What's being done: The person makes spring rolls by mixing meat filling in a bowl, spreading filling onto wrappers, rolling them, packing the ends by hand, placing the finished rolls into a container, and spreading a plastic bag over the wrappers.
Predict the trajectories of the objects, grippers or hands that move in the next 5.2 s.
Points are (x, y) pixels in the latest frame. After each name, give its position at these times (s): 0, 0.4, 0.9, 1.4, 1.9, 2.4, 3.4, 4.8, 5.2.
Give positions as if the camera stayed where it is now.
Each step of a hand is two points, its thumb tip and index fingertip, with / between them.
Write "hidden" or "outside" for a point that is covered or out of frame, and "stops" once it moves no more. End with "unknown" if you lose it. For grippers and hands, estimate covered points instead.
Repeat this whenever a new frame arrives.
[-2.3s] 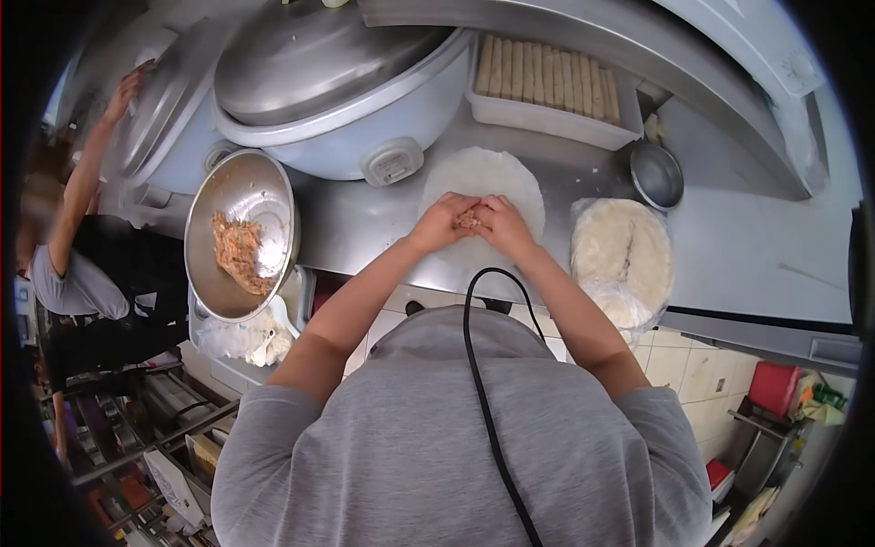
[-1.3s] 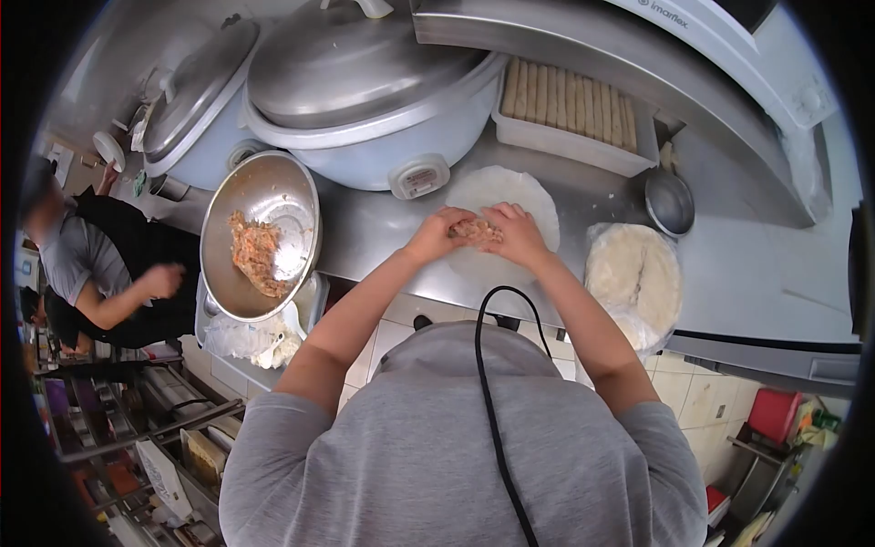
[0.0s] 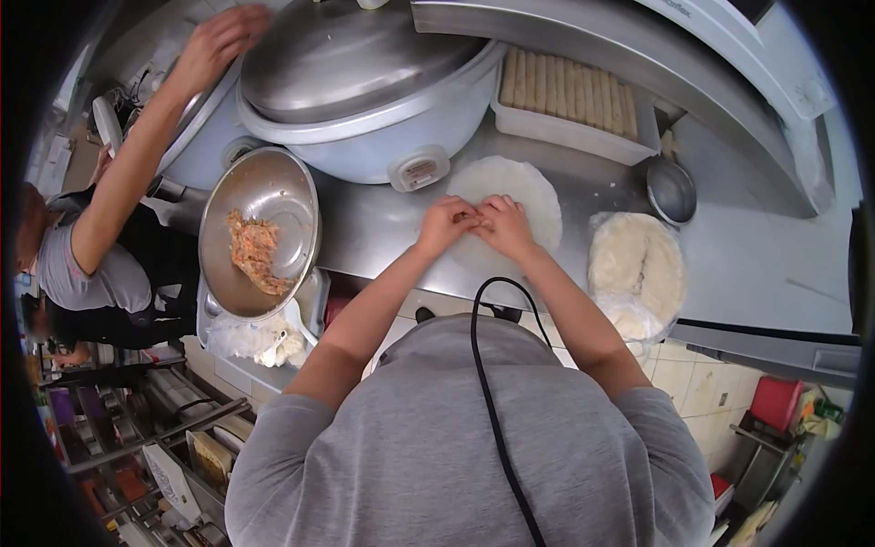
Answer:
spring roll (thin wrapper rolled around filling): (502, 212) (502, 212) (502, 212) (502, 212) (502, 212) (502, 212) (502, 226) (517, 228) (518, 231)
portion of meat filling: (472, 219) (490, 219) (503, 223) (515, 223) (505, 222) (514, 224) (505, 228) hidden hidden
left hand: (476, 223)/(472, 215) (496, 224)/(494, 215) (517, 228)/(515, 220) (530, 224)/(529, 219) (542, 227)/(543, 222) (528, 231)/(544, 203) (457, 231)/(460, 215) (495, 212)/(491, 208) (502, 212)/(493, 203)
right hand: (475, 231)/(478, 212) (497, 226)/(500, 216) (519, 232)/(519, 223) (536, 226)/(539, 215) (543, 236)/(548, 222) (556, 226)/(559, 217) (531, 277)/(529, 272) (480, 257)/(482, 240) (458, 259)/(459, 239)

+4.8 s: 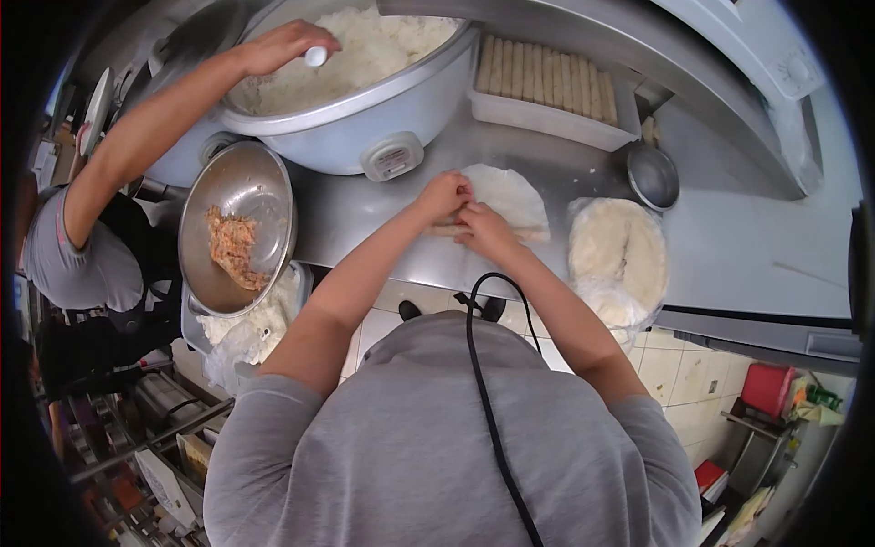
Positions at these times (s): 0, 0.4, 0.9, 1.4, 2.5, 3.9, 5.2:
spring roll (thin wrapper rolled around filling): (495, 216) (496, 218) (489, 226) (494, 229) (478, 232) (490, 212) (509, 227)
left hand: (471, 199)/(466, 196) (478, 199)/(470, 190) (488, 193)/(474, 183) (506, 196)/(493, 187) (453, 248)/(466, 215) (452, 219)/(457, 199) (494, 235)/(500, 219)
right hand: (456, 245)/(458, 228) (434, 247)/(435, 228) (487, 247)/(488, 229) (514, 250)/(518, 232) (486, 246)/(493, 233) (527, 224)/(523, 203) (544, 239)/(550, 220)

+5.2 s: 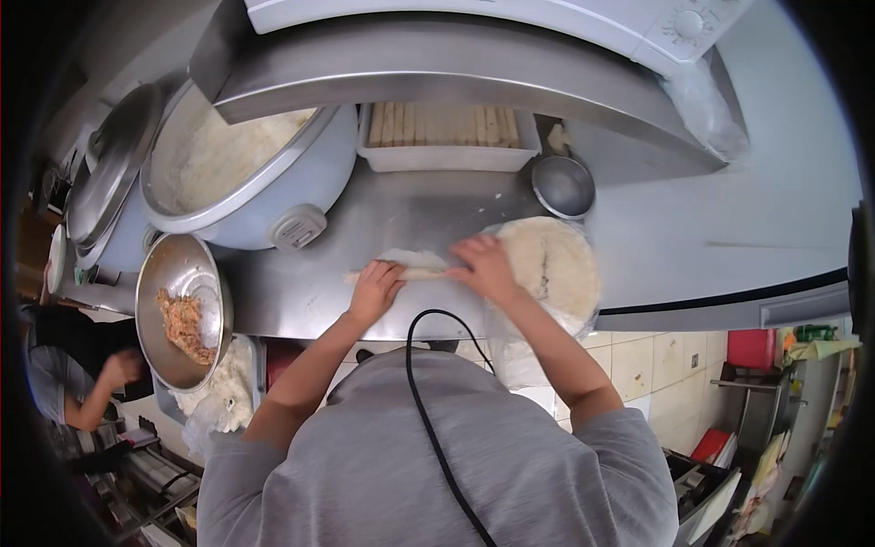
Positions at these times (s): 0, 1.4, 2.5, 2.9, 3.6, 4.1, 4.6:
spring roll (thin wrapper rolled around filling): (417, 272) (400, 274) (410, 272) (412, 264) (420, 282) (427, 248) (408, 245)
left hand: (403, 284)/(405, 267) (386, 284)/(380, 273) (401, 297)/(401, 270) (400, 289)/(402, 266) (399, 290)/(395, 268) (441, 254)/(442, 253) (432, 237)/(432, 244)

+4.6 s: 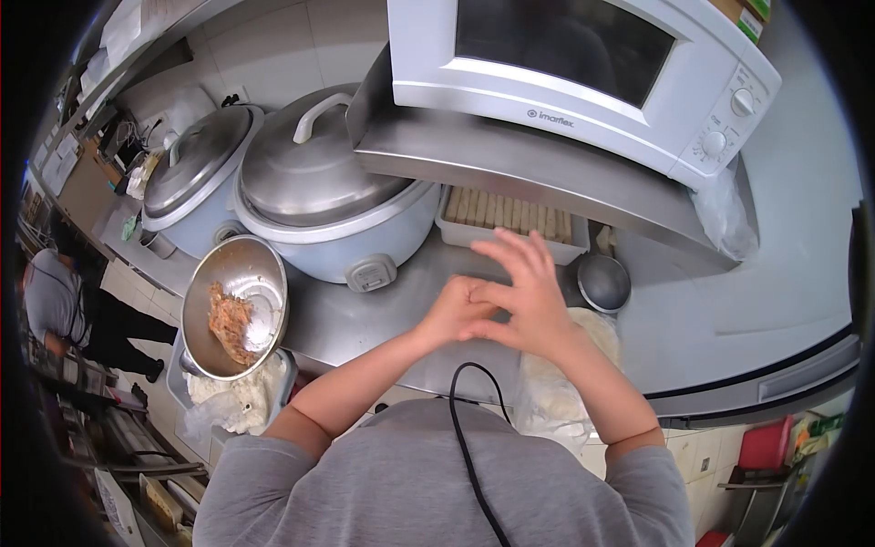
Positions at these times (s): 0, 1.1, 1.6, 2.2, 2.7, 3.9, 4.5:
spring roll (thin wrapper rolled around filling): (481, 304) (454, 299) (483, 318) (467, 313) (461, 323) (452, 308) (443, 328)
left hand: (497, 303)/(496, 308) (425, 219)/(427, 251) (513, 308)/(502, 274) (487, 307)/(491, 302) (464, 330)/(444, 338) (455, 320)/(445, 326) (412, 297)/(418, 300)
right hand: (465, 334)/(481, 296) (477, 318)/(471, 300) (488, 306)/(486, 292) (468, 303)/(470, 295) (442, 372)/(458, 323) (413, 378)/(429, 319) (457, 351)/(457, 328)

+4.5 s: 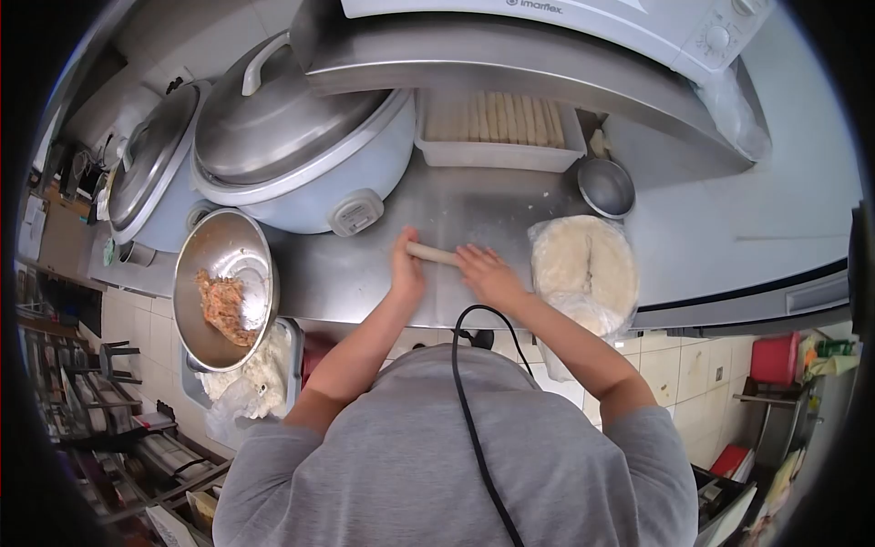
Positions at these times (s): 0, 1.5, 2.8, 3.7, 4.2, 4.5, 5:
spring roll (thin wrapper rolled around filling): (443, 257) (549, 141) (551, 118) stops
clear plastic bag: (580, 323) (580, 323) (568, 306) (579, 336) stops
thin round wrapper: hidden hidden hidden hidden hidden (588, 273) (654, 280)
left hand: (405, 229)/(412, 231) (401, 264)/(398, 260) (560, 281)/(570, 272) (545, 257)/(555, 251) (538, 268)/(546, 266) (550, 275)/(549, 269) (607, 299)/(605, 260)
right hand: (464, 279)/(459, 254) (537, 117)/(546, 112) (583, 285)/(585, 280) (665, 293)/(655, 287) (560, 284)/(562, 277) (575, 280)/(575, 276) (687, 265)/(677, 247)

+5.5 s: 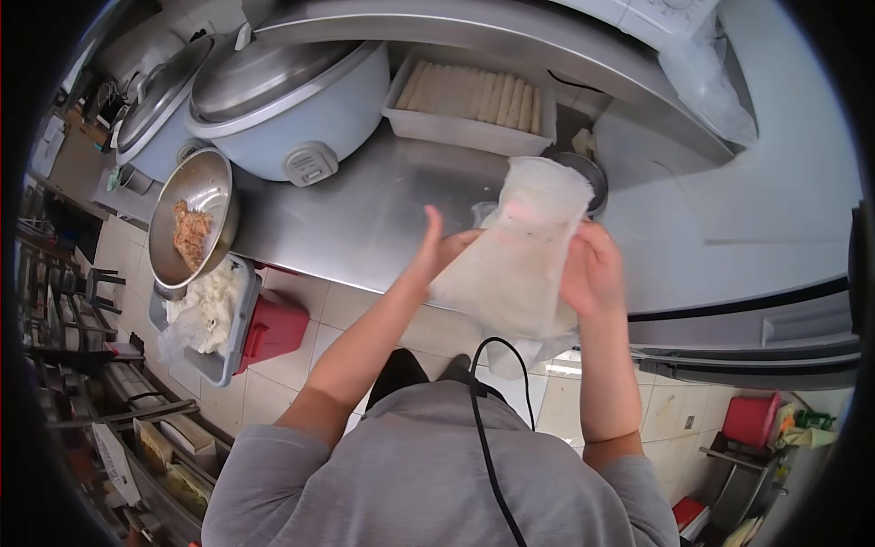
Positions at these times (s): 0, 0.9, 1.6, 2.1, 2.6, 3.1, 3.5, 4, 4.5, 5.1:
thin round wrapper: (517, 253) (338, 152) (325, 212) (193, 242) stops
mound of orange meat filling: (191, 232) (191, 232) (191, 232) (183, 237) (191, 237) (191, 237) (185, 243) (169, 242) (179, 242) (171, 242)
left hand: (433, 203)/(498, 230) (342, 154)/(344, 148) (263, 256)/(267, 241) (158, 268)/(148, 265) (159, 265)/(148, 260) (158, 264)/(150, 259) stops
right hand: (598, 222)/(558, 194) (451, 156)/(443, 147) (381, 215)/(369, 204) (185, 221)/(183, 217) (209, 225)/(203, 229) (209, 215)/(209, 213) (212, 247)/(211, 249) (217, 265)/(219, 262) (207, 260)/(209, 257) (208, 270)/(217, 266)

